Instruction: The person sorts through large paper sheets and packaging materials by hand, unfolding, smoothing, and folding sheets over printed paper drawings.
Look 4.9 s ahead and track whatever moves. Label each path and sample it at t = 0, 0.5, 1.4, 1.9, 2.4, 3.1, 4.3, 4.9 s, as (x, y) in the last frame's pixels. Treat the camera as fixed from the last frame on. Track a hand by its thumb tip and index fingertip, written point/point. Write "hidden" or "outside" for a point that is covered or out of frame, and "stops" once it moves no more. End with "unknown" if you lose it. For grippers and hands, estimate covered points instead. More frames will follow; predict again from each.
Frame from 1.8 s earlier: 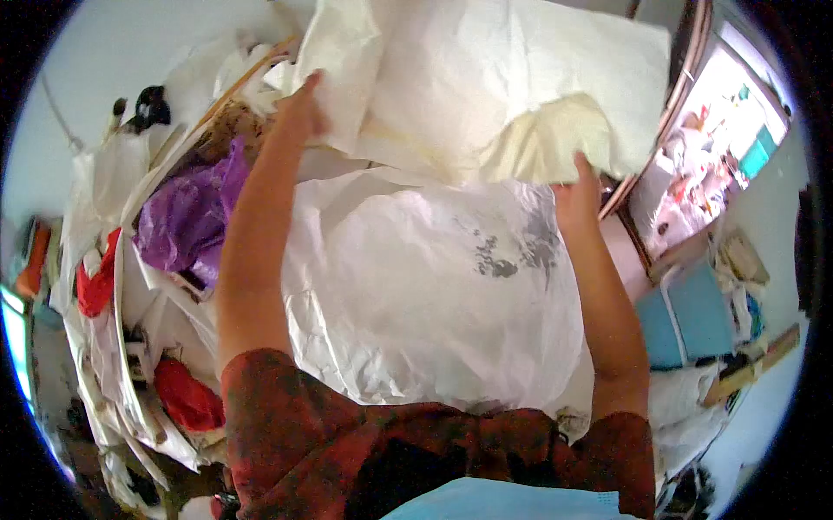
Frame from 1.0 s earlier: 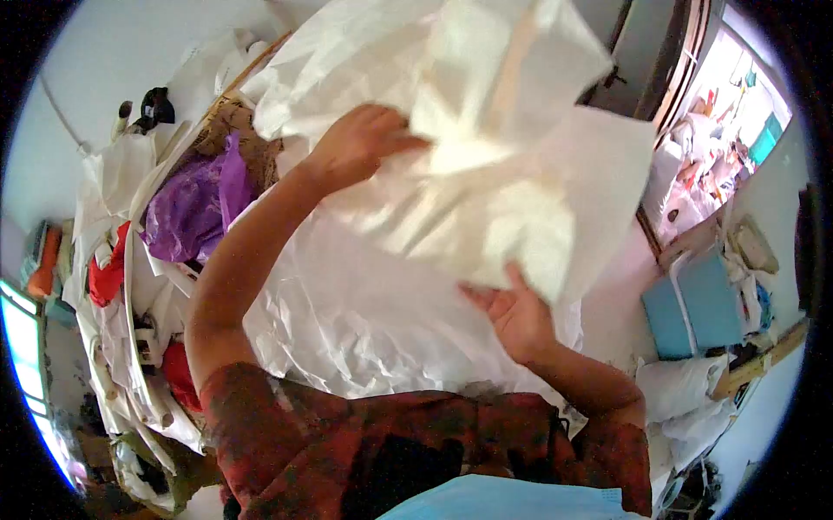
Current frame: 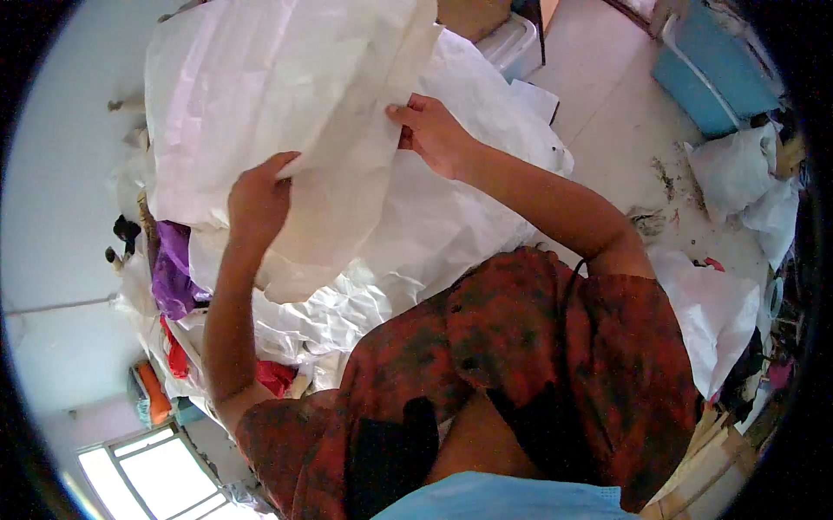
large cream paper sheet: (299, 130) (309, 134) (300, 132) (259, 108) hidden (365, 209) (297, 254) (297, 254)
purple plastic bag: (173, 270) (173, 270) (173, 270) (173, 270) (173, 270) (173, 270) (196, 261) (192, 270)
left hand: (284, 178)/(292, 154) (265, 203)/(257, 133) (411, 257)/(365, 209) (274, 278)/(256, 251) unknown
right hand: (386, 106)/(378, 109) (408, 123)/(395, 123) (379, 124)/(392, 99) (299, 87)/(293, 83) unknown

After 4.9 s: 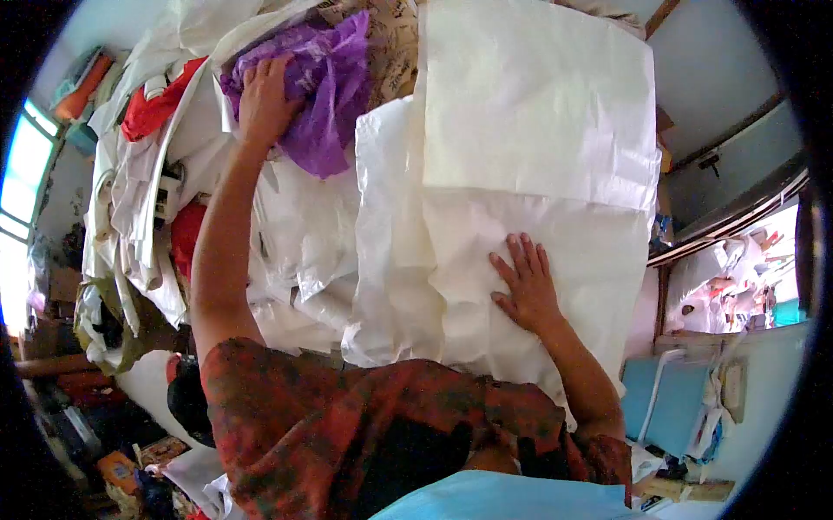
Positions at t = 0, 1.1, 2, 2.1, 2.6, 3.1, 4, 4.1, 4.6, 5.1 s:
purple plastic bag: (310, 88) (478, 148) (563, 221) (554, 214) (551, 232) (541, 232) (545, 265) (574, 286) (577, 280) (592, 292)
blue plaid cloth: hidden hidden hidden hidden (556, 251) (571, 230) (630, 252) (657, 258) (629, 242) (642, 251)
left hand: (304, 96)/(289, 46) (471, 4)/outside (586, 156)/(585, 127) (611, 265)/(626, 233) (557, 238)/(552, 241) (554, 230)/(554, 230) (638, 269)/(672, 235) (646, 291)/(701, 269) (616, 197)/(626, 165) (624, 211)/(631, 172)
right hand: (495, 295)/(494, 255) (643, 333)/(685, 200) (577, 272)/(587, 243) (573, 253)/(587, 218) (571, 282)/(571, 231) (575, 256)/(568, 226) (696, 260)/(692, 246) (703, 266)/(700, 250) (676, 271)/(680, 235) (679, 288)/(682, 227)

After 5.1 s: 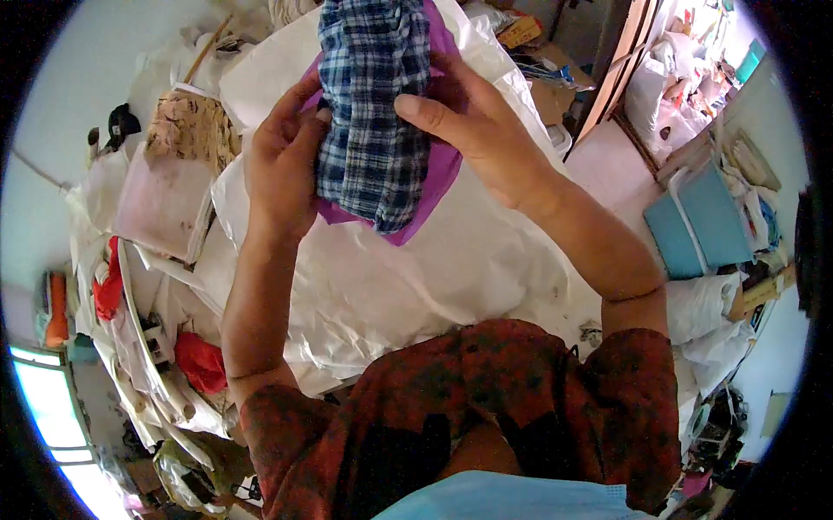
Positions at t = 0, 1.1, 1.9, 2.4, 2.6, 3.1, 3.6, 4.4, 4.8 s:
purple plastic bag: (423, 182) (375, 166) (328, 112) (303, 166) (307, 167) (328, 151) (351, 142) (323, 33) (683, 150)
blue plaid cloth: (374, 114) (495, 99) (336, 123) hidden hidden hidden hidden hidden hidden
brown paper with calligraphy: (193, 130) (193, 130) (193, 130) (193, 130) (193, 130) (206, 120) (210, 117) hidden hidden
white foam box: (169, 192) (169, 192) (169, 192) (169, 192) (169, 192) (183, 183) (161, 174) hidden hidden
left hand: (327, 108)/(326, 75) (311, 121)/(304, 114) (253, 86)/(264, 73) (314, 155)/(317, 125) (191, 156)/(184, 149) (254, 123)/(236, 125) (244, 141)/(202, 96) (353, 71)/(365, 26) (621, 87)/(634, 40)
right hand: (399, 104)/(398, 56) (547, 62)/(528, 38) (372, 126)/(361, 97) (450, 181)/(435, 158) (464, 186)/(449, 161) (480, 194)/(462, 166) (494, 143)/(486, 112) outside (675, 207)/(684, 174)

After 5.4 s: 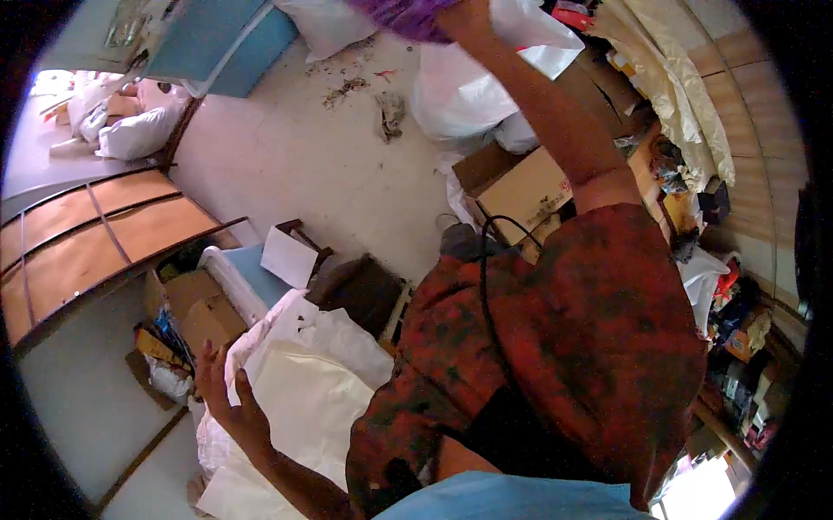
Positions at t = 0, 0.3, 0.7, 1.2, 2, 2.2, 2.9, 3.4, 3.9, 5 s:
large cream paper sheet: (299, 422) (299, 422) (299, 422) (299, 422) (334, 466) (320, 439) (307, 405) stops
purple plastic bag: (406, 16) (513, 11) (475, 39) (496, 19) stops
brown paper with calligraphy: hidden hidden hidden hidden outside outside outside outside (194, 442) (309, 204)
left hand: (237, 370)/(222, 348) (258, 334)/(250, 317) (267, 337)/(261, 316) (284, 421)/(264, 413) outside outside outside outside outside outside
right hand: outside outside (487, 50)/(482, 33) (412, 56)/(407, 36) (318, 514)/outside (319, 501)/(311, 505) (321, 499)/(312, 503) outside (195, 448)/(178, 445) (282, 268)/(267, 259)

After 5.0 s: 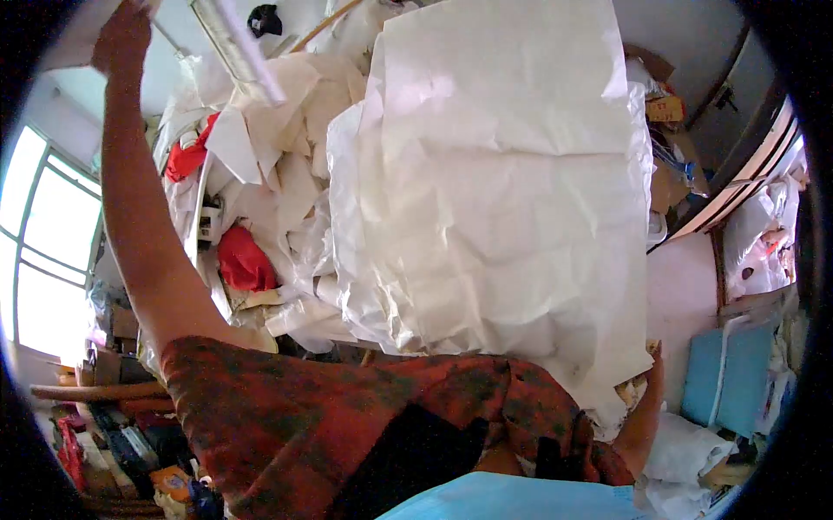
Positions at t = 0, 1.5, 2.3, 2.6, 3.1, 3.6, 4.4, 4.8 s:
white foam box: (169, 26) (660, 450) (687, 428) (700, 424) (690, 474) (718, 460) (734, 471) (722, 467)
left hand: (139, 6)/outside (686, 420)/(686, 416) (690, 405)/(692, 392) (705, 409)/(704, 396) (704, 454)/(695, 453) (731, 434)/(726, 434) unknown
right hand: (642, 356)/(653, 345) (641, 465)/(642, 452) (644, 469)/(638, 457) (644, 478)/(643, 474) (658, 497)/(660, 484) (666, 501)/(665, 494) (690, 488)/(690, 486) (694, 469)/(694, 468)

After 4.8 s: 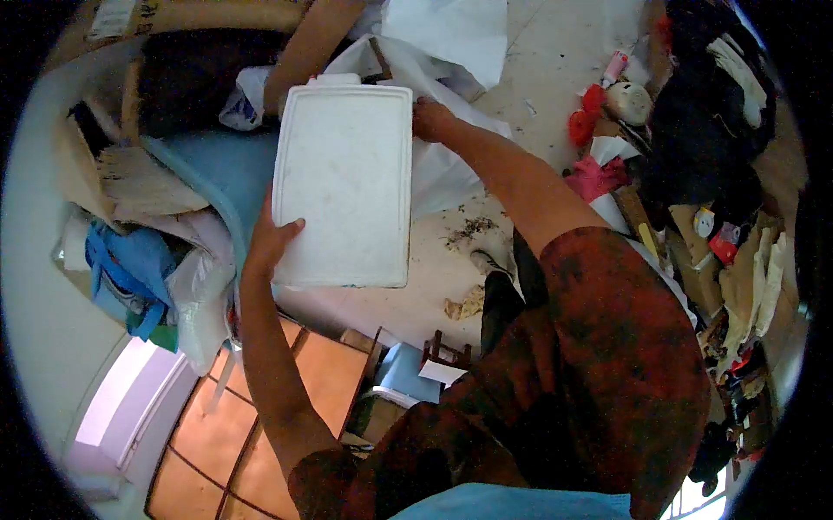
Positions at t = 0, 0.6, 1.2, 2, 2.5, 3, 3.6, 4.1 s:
white foam box: (344, 186) (363, 164) (394, 202) (411, 200) (395, 221) (399, 202) (349, 260) hidden
white woven sack: (436, 149) (450, 153) (451, 140) (472, 146) (458, 140) (450, 127) (412, 30) (412, 30)
left hand: (301, 225)/(277, 187) (310, 181)/(300, 125) (358, 184)/(368, 131) (403, 153)/(401, 129) (385, 170)/(389, 140) (397, 134)/(389, 121) (369, 307)/(359, 290) (413, 468)/(402, 452)
right hand: (407, 126)/(402, 114) (449, 113)/(454, 109) (446, 172)/(444, 177) (448, 150)/(444, 142) (452, 122)/(451, 119) (446, 178)/(456, 162) (498, 209)/(497, 201) (418, 468)/(402, 464)

